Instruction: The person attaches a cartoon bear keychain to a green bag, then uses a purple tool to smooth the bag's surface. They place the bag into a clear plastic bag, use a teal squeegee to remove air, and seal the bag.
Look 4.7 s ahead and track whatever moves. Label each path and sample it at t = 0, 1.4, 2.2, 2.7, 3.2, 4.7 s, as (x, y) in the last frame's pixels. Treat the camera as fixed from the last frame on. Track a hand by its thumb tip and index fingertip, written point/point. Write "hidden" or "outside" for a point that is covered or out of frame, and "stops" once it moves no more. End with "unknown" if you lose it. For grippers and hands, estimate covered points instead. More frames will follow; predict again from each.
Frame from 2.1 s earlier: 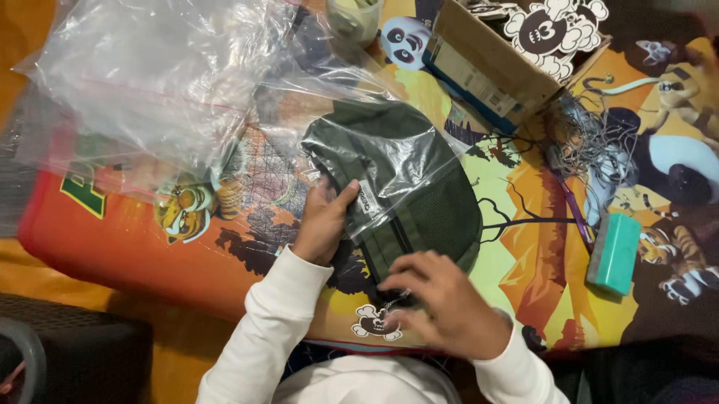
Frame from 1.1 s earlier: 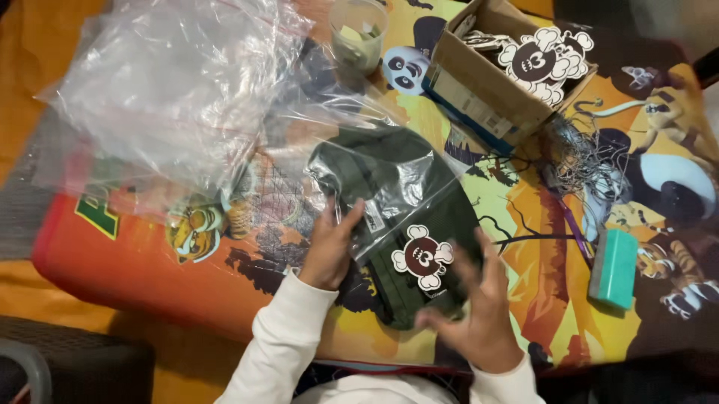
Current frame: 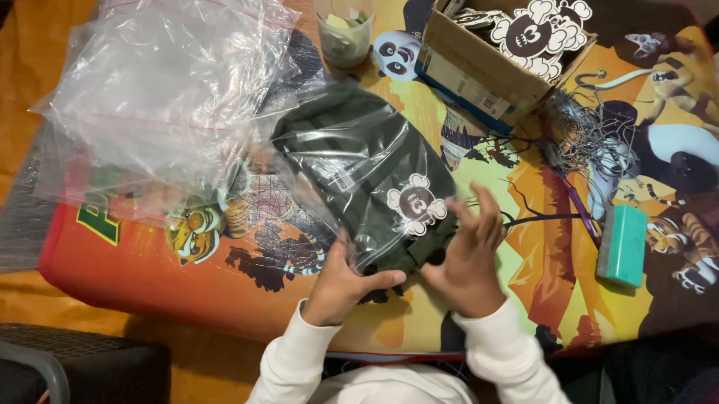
dark green zip pouch: (365, 177) (352, 150) stops
clear plastic zip bag: (343, 168) (362, 166) (348, 169) (342, 164) (352, 173) (353, 167)
left hand: (412, 278)/(379, 232) (376, 262)/(367, 254) (411, 291)/(392, 241) (396, 271)/(395, 187) (354, 7)/outside (365, 258)/(367, 245)
right hand: (424, 255)/(450, 201) (570, 186)/(568, 194) (431, 225)/(412, 197) (403, 205)/(389, 185) (375, 36)/(379, 16) (444, 274)/(436, 278)

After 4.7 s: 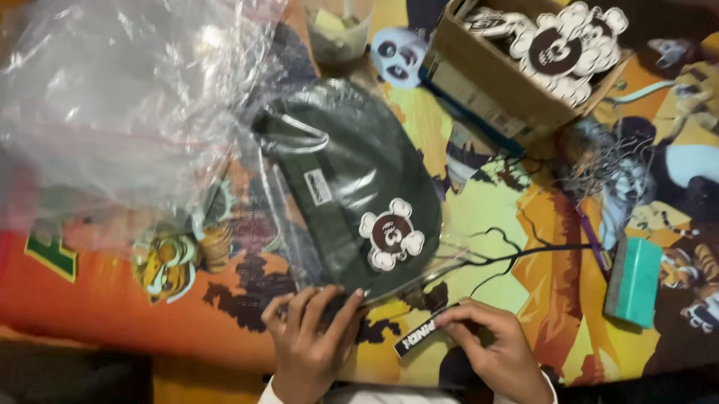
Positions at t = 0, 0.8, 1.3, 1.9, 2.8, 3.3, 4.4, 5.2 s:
clear plastic zip bag: (346, 196) (340, 199) (346, 210) (350, 198) (338, 168) (339, 172) stops
black rectangular logo sticker: (425, 331) (360, 307) (354, 221) (348, 131) stops
left hand: (359, 307)/(361, 295) (349, 323)/(346, 314) (368, 339)/(360, 331) (332, 307)/(328, 297) (408, 317)/(419, 297) (415, 260)/(421, 257) (417, 263)/(419, 257) (411, 260)/(414, 254)
right hand: (445, 322)/(436, 325) (378, 333)/(358, 295) (340, 225)/(347, 170) (446, 283)/(448, 277) (433, 257)/(431, 254) (440, 258)/(431, 256) (432, 253)/(430, 253) (435, 254)/(432, 253)

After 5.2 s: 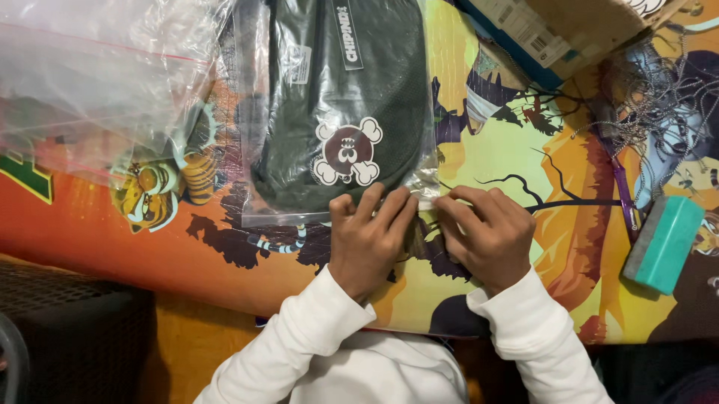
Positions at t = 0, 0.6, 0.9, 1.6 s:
left hand: (412, 205)/(416, 200) (410, 207)/(412, 204) (400, 209)/(403, 211) (396, 203)/(408, 211)
right hand: (440, 201)/(437, 199) (435, 206)/(429, 204) (452, 199)/(438, 197) (456, 205)/(436, 206)

